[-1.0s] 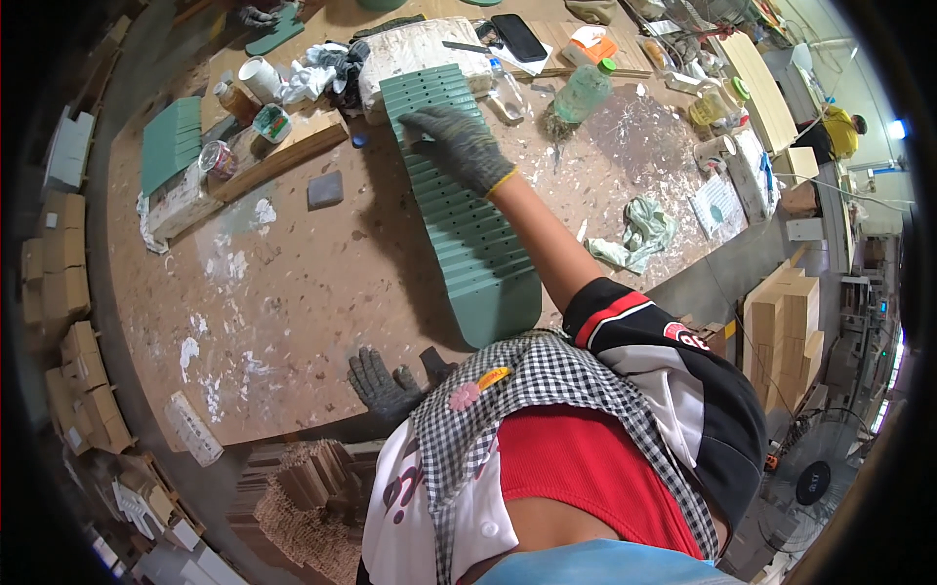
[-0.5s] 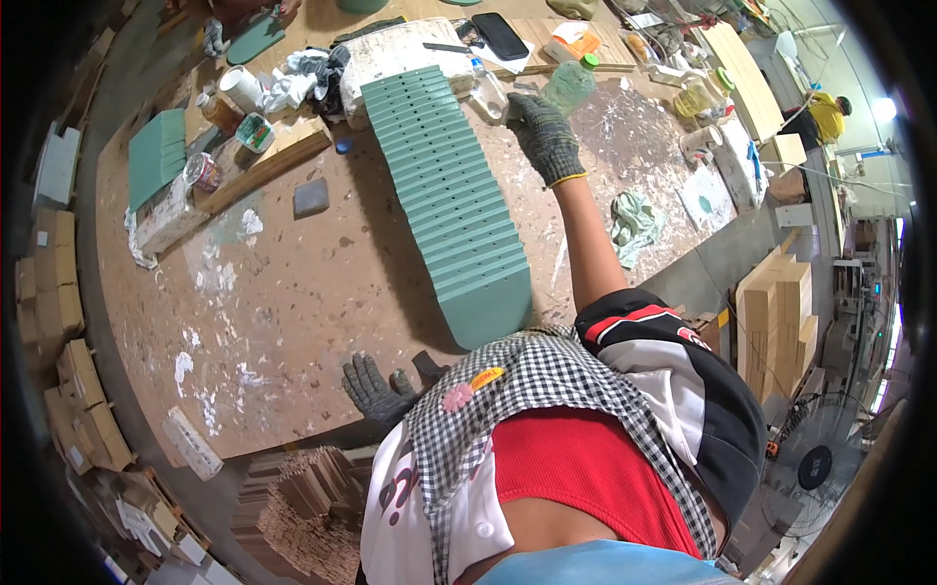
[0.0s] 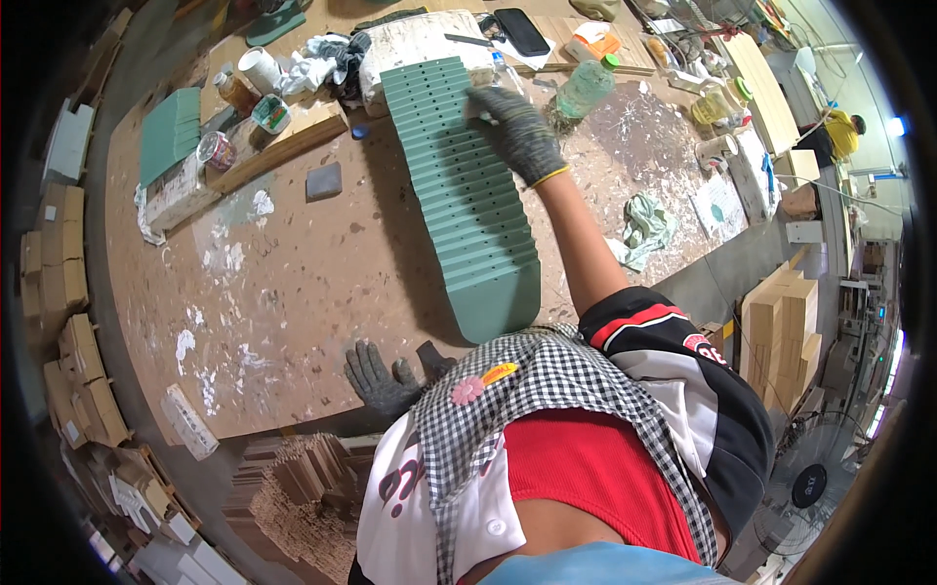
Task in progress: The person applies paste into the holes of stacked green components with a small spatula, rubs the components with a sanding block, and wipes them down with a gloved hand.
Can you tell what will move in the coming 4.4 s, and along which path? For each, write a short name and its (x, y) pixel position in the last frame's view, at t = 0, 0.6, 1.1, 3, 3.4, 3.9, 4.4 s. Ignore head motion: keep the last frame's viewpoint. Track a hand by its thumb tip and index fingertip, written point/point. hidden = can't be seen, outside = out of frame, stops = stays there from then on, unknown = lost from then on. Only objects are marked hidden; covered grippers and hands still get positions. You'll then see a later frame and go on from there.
small sanding block: (473, 107) (533, 109) (407, 150) (584, 239) (586, 243) (580, 254) (579, 256)
right hand: (474, 121)/(467, 92) (533, 118)/(534, 97) (417, 161)/(400, 134) (598, 239)/(583, 230) (603, 242)/(587, 233) (597, 253)/(578, 239) (590, 263)/(574, 242)

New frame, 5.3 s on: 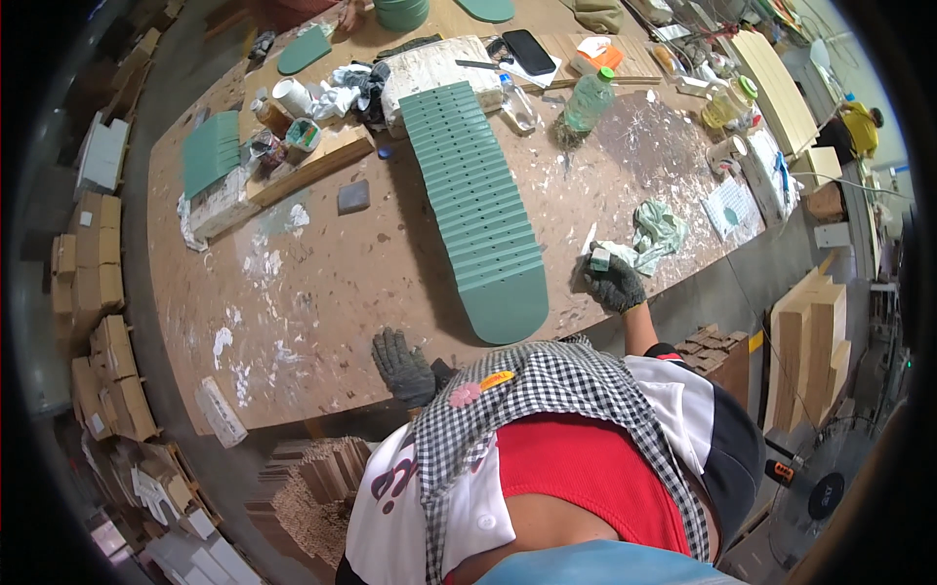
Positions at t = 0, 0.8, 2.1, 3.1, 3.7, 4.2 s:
small sanding block: (600, 259) (531, 166) (503, 93) (406, 116) (460, 94) (471, 88)
left hand: (415, 349)/(399, 334) (457, 344)/(440, 326) (453, 345)/(440, 335) stops
right hand: (609, 259)/(593, 247) (545, 161)/(527, 157) (495, 102)/(486, 83) (417, 121)/(406, 107) (466, 102)/(457, 81) (477, 95)/(471, 84)

